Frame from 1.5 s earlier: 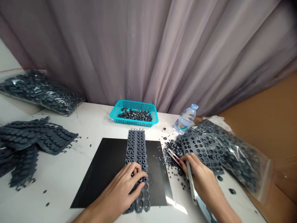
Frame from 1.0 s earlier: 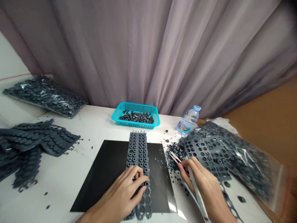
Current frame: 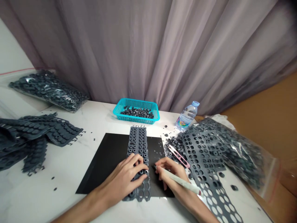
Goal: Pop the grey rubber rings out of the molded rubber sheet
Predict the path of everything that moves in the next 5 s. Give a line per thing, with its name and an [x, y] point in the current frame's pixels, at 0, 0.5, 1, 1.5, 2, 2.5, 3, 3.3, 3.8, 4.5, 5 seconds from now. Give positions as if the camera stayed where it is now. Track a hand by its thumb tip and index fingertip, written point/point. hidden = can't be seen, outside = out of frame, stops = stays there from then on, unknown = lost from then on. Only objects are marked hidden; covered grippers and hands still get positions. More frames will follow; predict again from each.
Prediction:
white pen-style craft knife: [177, 180] [175, 183] [175, 184] [175, 184] [174, 185] stops
left hand: [144, 174]/[148, 171] [145, 173]/[148, 171] [143, 174]/[150, 171] [144, 173]/[148, 171] [144, 172]/[147, 171] [145, 174]/[148, 171] [145, 173]/[148, 171] [145, 176]/[149, 172] [146, 176]/[149, 171] [146, 177]/[149, 172] [145, 166]/[151, 167]
right hand: [158, 166]/[157, 169] [154, 177]/[155, 178] [154, 174]/[154, 177] [154, 175]/[154, 177] [154, 175]/[154, 177] [155, 177]/[155, 178] [156, 176]/[155, 177] [156, 177]/[155, 177] [155, 177]/[154, 177] [155, 177]/[154, 178] [155, 178]/[156, 181]

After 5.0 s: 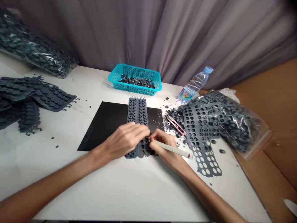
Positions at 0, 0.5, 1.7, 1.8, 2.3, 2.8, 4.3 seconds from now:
white pen-style craft knife: [170, 148] [179, 142] [175, 143] [174, 145] [173, 143] [171, 145] [167, 151]
small grey rubber ring: [148, 136] [130, 134] [135, 131] hidden hidden hidden hidden
left hand: [144, 130]/[149, 132] [139, 125]/[142, 128] [137, 127]/[146, 131] [139, 124]/[142, 123] [140, 79]/[142, 75] [140, 142]/[141, 139] [138, 141]/[143, 139]
right hand: [152, 141]/[153, 143] [160, 129]/[159, 131] [156, 132]/[155, 134] [157, 132]/[155, 134] [157, 132]/[155, 134] [153, 138]/[153, 139] [148, 142]/[148, 145]

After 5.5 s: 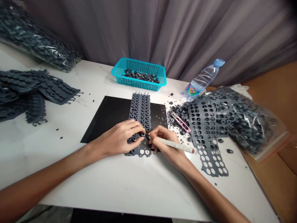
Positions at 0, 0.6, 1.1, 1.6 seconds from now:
white pen-style craft knife: [172, 144] [178, 143] [180, 143] [172, 159]
small grey rubber ring: [143, 134] [134, 118] [142, 127] [146, 132]
left hand: [142, 137]/[146, 134] [135, 113]/[136, 114] [140, 123]/[146, 125] [144, 129]/[150, 129]
right hand: [150, 137]/[151, 139] [156, 129]/[155, 131] [159, 127]/[158, 131] [153, 136]/[146, 135]

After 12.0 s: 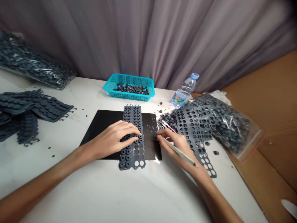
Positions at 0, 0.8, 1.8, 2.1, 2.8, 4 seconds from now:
white pen-style craft knife: [180, 152] [168, 148] [166, 152] [170, 149] [169, 149] [166, 150]
left hand: [137, 138]/[140, 137] [139, 144]/[142, 140] stops
right hand: [160, 136]/[158, 138] [148, 141]/[148, 144] [148, 146]/[148, 148] [149, 141]/[149, 143] [148, 144]/[149, 145] [147, 145]/[148, 147]

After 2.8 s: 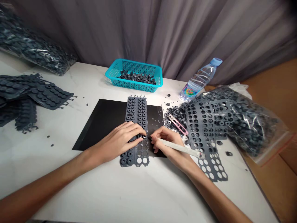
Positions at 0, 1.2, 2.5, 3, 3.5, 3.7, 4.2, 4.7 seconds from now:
white pen-style craft knife: [177, 147] [174, 148] [174, 148] [174, 149] [172, 154] [174, 149] [188, 147] [183, 149]
small grey rubber ring: hidden hidden [144, 137] [144, 137] [145, 135] [135, 119] [140, 131] [145, 136]
left hand: [142, 139]/[146, 137] [143, 139]/[146, 137] [141, 138]/[146, 137] [142, 139]/[146, 137] [142, 132]/[145, 134] [135, 119]/[137, 120] [140, 127]/[144, 130] [142, 133]/[149, 135]
right hand: [153, 139]/[154, 140] [152, 141]/[153, 143] [152, 141]/[151, 142] [152, 141]/[151, 143] [151, 142]/[152, 147] [152, 142]/[153, 145] [164, 131]/[164, 133] [162, 132]/[161, 134]

